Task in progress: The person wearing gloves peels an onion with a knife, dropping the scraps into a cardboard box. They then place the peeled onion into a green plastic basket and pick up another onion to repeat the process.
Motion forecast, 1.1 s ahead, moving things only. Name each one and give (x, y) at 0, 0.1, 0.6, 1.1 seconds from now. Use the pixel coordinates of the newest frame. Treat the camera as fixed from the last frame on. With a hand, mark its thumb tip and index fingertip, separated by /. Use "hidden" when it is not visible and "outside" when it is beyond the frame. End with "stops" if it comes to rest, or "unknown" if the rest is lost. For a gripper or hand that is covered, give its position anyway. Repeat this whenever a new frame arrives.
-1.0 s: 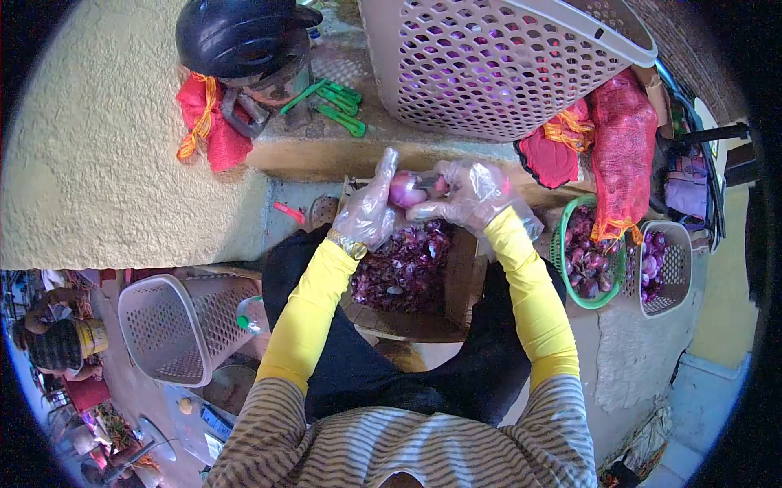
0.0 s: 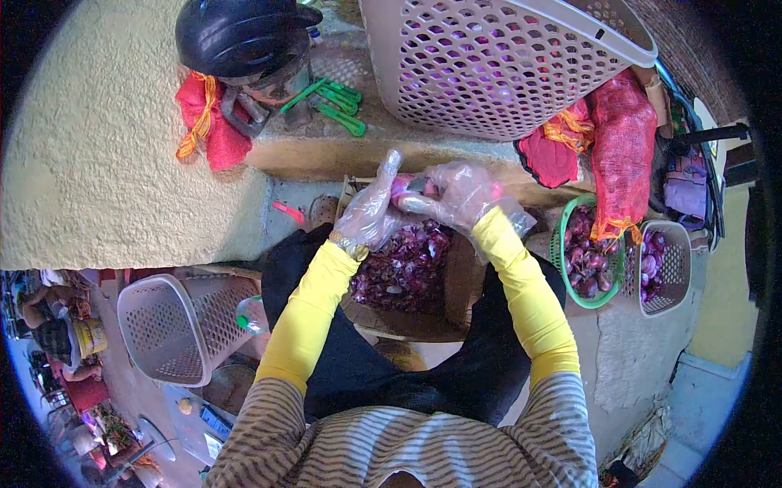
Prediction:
small knife with pink handle: (430, 187) (431, 188) (428, 194) (424, 206)
left hand: (390, 150)/(432, 182) (390, 152)/(429, 181) (386, 154)/(422, 176) (367, 148)/(412, 164)
right hand: (403, 207)/(435, 195) (403, 202)/(432, 196) (403, 208)/(433, 201) (398, 241)/(425, 215)

